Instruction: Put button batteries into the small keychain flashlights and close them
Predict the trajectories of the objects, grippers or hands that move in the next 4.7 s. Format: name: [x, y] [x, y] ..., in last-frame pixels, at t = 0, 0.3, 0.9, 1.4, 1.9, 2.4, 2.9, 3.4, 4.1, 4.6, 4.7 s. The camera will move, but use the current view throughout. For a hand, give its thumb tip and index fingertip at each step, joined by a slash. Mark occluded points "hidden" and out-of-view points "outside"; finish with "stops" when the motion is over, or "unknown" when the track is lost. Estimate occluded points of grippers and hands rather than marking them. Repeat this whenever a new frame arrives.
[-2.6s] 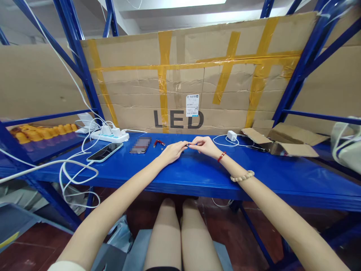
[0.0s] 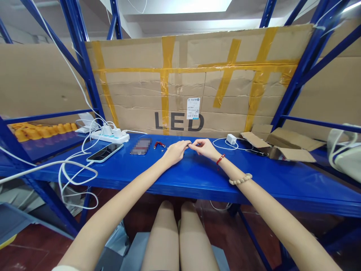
right hand: [188, 147]/[192, 149] [191, 143]/[190, 142] [190, 148]/[192, 148] [190, 149]/[194, 150] [189, 145]/[193, 149] [189, 145]/[193, 149] [189, 146]/[190, 148] [190, 146]/[188, 143] stops

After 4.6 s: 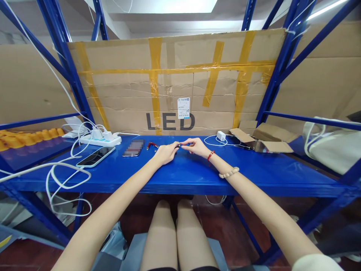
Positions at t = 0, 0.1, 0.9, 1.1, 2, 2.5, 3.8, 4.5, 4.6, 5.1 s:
black keychain flashlight body: [177, 147] [177, 147] [178, 147] [178, 147] [179, 148] [178, 147] [170, 144] [175, 149] [174, 148] [168, 144]
small silver flashlight cap: hidden hidden hidden hidden hidden hidden [174, 142] [181, 153] [185, 159] [185, 159]
left hand: [178, 148]/[180, 144] [178, 149]/[180, 144] [178, 149]/[181, 147] [178, 150]/[180, 148] [179, 150]/[179, 149] [179, 149]/[182, 144] [172, 143]/[176, 143] [175, 148]/[179, 152] [174, 147]/[176, 151] [173, 142]/[173, 147]
right hand: [181, 147]/[180, 145] [181, 147]/[180, 145] [181, 149]/[181, 148] [181, 149]/[182, 149] [180, 150]/[185, 150] [179, 148]/[184, 150] [176, 144]/[175, 144] [178, 144]/[177, 148] [177, 145]/[176, 148] [184, 161]/[180, 161]

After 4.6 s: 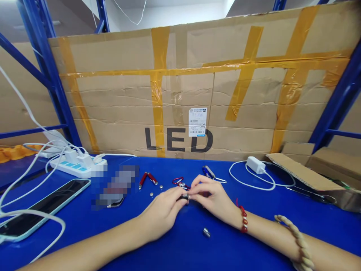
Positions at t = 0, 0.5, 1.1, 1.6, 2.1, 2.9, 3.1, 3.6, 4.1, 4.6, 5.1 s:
black keychain flashlight body: [183, 197] [172, 190] [175, 193] [175, 193] [174, 195] [176, 197] [177, 198] stops
small silver flashlight cap: [206, 233] [206, 233] hidden hidden [190, 204] [193, 199] [196, 196] [196, 191] [194, 189] stops
left hand: [185, 197]/[188, 205] [181, 187]/[181, 194] [184, 188]/[183, 197] [185, 190]/[183, 199] [184, 192]/[184, 199] [185, 194]/[186, 200] [187, 195]/[188, 201] [187, 196]/[188, 202] [186, 197]/[188, 202] stops
right hand: [189, 193]/[187, 197] [211, 263]/[198, 241] [186, 225]/[189, 221] [190, 211]/[185, 207] [193, 207]/[184, 201] [195, 201]/[186, 195] [196, 198]/[187, 193] [195, 192]/[186, 189] [195, 189]/[187, 188] [194, 189]/[184, 184] [193, 190]/[185, 183]

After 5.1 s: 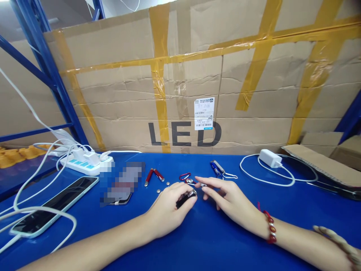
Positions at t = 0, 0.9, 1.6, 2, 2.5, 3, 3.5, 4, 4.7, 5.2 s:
black keychain flashlight body: [186, 197] [185, 197] [186, 197] [187, 196] [192, 192] [192, 194] [194, 196] [198, 205] [197, 204] [197, 201]
small silver flashlight cap: [202, 185] [197, 193] [198, 194] [199, 191] [200, 184] [200, 191] [200, 194] [204, 207] [203, 205] [204, 201]
left hand: [194, 197]/[196, 201] [195, 195]/[192, 203] [196, 196]/[193, 204] [196, 196]/[198, 202] [193, 194]/[198, 198] [195, 194]/[200, 202] [196, 197]/[202, 204] [199, 205]/[205, 212] [197, 205]/[203, 212] [198, 204]/[210, 200]
right hand: [203, 187]/[193, 179] [197, 196]/[191, 193] [198, 198]/[192, 193] [199, 192]/[193, 188] [200, 186]/[195, 184] [199, 190]/[196, 191] [199, 198]/[201, 196] [203, 213]/[208, 211] [201, 208]/[207, 226] [202, 202]/[203, 222]

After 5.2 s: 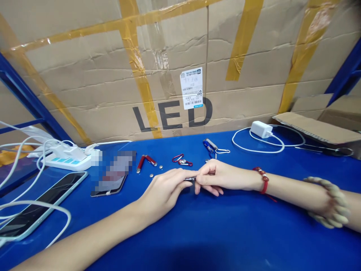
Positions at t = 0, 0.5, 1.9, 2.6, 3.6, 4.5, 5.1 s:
small silver flashlight cap: [195, 178] [193, 177] [190, 173] [194, 182] [194, 184] [190, 178] hidden
left hand: [189, 182]/[202, 176] [187, 181]/[197, 178] [183, 176]/[194, 175] [187, 184]/[194, 187] [188, 184]/[188, 193] [188, 180]/[197, 178] [187, 181]/[195, 180]
right hand: [193, 180]/[196, 197] [192, 179]/[198, 195] [194, 176]/[188, 173] [195, 180]/[195, 188] [189, 189]/[205, 189] [188, 180]/[201, 184] [185, 176]/[200, 183]

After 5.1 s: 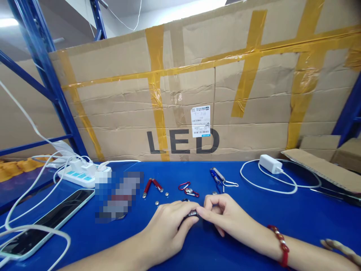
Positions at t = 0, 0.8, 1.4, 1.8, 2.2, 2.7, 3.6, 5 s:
left hand: [195, 215]/[202, 215] [194, 216]/[200, 215] [194, 218]/[203, 218] [194, 218]/[203, 217] [195, 218]/[203, 219] [194, 219]/[204, 218] [195, 219]/[204, 218] [193, 214]/[196, 219]

